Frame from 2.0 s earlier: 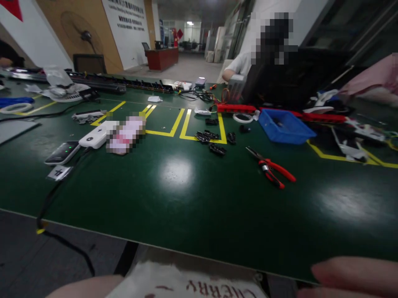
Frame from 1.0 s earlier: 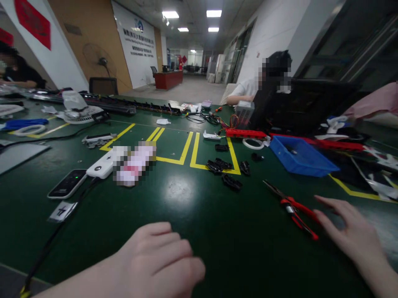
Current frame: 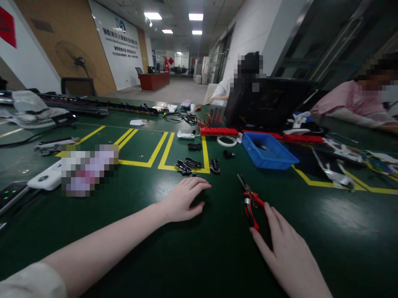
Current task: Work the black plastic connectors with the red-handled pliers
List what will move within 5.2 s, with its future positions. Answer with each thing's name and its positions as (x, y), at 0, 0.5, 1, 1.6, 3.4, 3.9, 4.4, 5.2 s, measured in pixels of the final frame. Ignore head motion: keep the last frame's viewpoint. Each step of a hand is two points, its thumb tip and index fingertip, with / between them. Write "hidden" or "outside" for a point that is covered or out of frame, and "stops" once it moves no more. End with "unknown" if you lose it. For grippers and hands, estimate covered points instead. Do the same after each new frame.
red-handled needle-nose pliers: (251, 199) (251, 199) (249, 196) (206, 186) (209, 188) (209, 188) (209, 188) (220, 191)
black plastic connector: (203, 181) (205, 183) (189, 199) (176, 205) (182, 208) (189, 203) (186, 200) (187, 199)
left hand: (203, 202)/(213, 186) (201, 188)/(207, 173) (188, 205)/(195, 185) (175, 210)/(184, 199) (175, 213)/(185, 201) (186, 206)/(196, 192) (186, 204)/(192, 193) (185, 203)/(189, 192)
right hand: (253, 225)/(265, 203) (243, 214)/(259, 190) (254, 208)/(250, 190) (209, 190)/(208, 180) unknown

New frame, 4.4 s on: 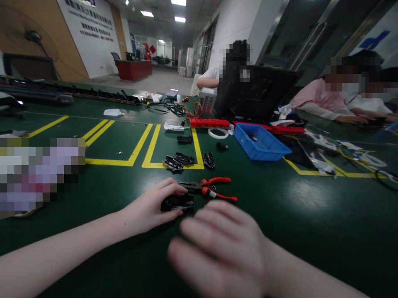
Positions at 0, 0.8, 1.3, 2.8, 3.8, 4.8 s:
red-handled needle-nose pliers: (207, 187) (219, 189) (215, 196) stops
left hand: (180, 210)/(187, 196) (180, 209)/(183, 195) (179, 210)/(183, 196) (180, 211)/(185, 194) (178, 210)/(185, 196) (184, 223)/(189, 199)

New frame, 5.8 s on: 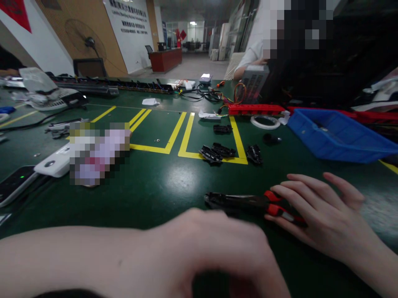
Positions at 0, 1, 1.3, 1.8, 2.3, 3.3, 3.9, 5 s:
right hand: (274, 206)/(271, 191) (275, 205)/(273, 189) (270, 206)/(269, 190) (268, 207)/(268, 191) (270, 208)/(270, 192) (268, 213)/(268, 194) (271, 215)/(270, 196) (273, 215)/(272, 196)

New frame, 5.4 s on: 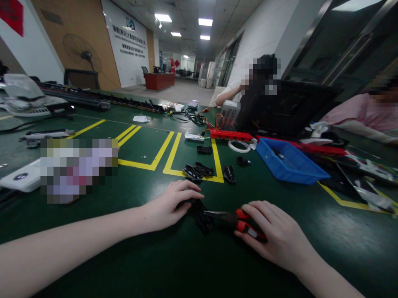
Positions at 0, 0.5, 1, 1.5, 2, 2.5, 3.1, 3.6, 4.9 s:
left hand: (189, 204)/(205, 199) (202, 237)/(209, 207) (196, 230)/(213, 211) (196, 230)/(212, 206) unknown

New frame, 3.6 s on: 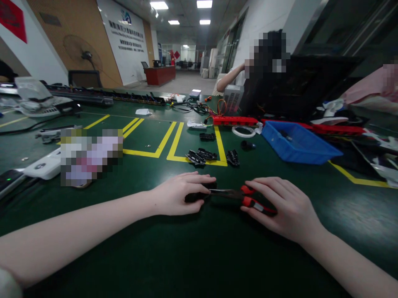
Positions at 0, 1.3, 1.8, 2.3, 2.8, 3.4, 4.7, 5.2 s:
red-handled needle-nose pliers: (246, 196) (245, 200) (245, 200) (245, 200) (245, 200) (245, 198) (267, 210) (261, 209)
black plastic connector: (197, 195) (204, 194) (203, 194) (204, 194) (204, 194) (204, 195) (214, 205) (214, 205)
left hand: (202, 205)/(214, 197) (204, 202)/(207, 199) (203, 202)/(207, 199) (203, 202)/(207, 199) (203, 202)/(207, 199) (203, 201)/(206, 199) (274, 223)/(268, 213) (259, 222)/(263, 215)
right hand: (246, 204)/(245, 184) (244, 207)/(244, 191) (243, 209)/(243, 192) (243, 208)/(243, 189) (243, 208)/(245, 190) (243, 206)/(246, 189) (250, 213)/(260, 185) (247, 209)/(251, 188)

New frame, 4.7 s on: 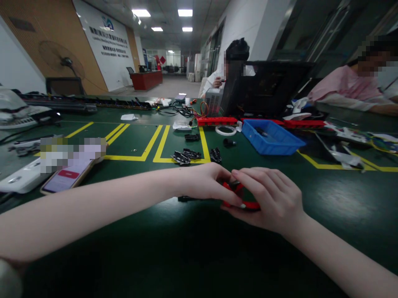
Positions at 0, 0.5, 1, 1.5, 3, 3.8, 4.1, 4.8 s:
red-handled needle-nose pliers: (236, 195) (232, 194) (231, 186) (226, 183) (224, 188) stops
black plastic connector: (188, 199) (188, 199) (188, 199) (188, 199) (180, 189) (180, 191) (181, 193) (183, 193)
left hand: (241, 204)/(239, 197) (230, 205)/(233, 199) (234, 190)/(228, 189) (194, 167)/(197, 168) (188, 196)/(192, 191) stops
right hand: (225, 200)/(228, 173) (222, 196)/(223, 177) (225, 190)/(226, 165) (230, 185)/(229, 168) (225, 193)/(224, 178) (223, 194)/(224, 179) (222, 194)/(224, 180) (220, 197)/(224, 179)

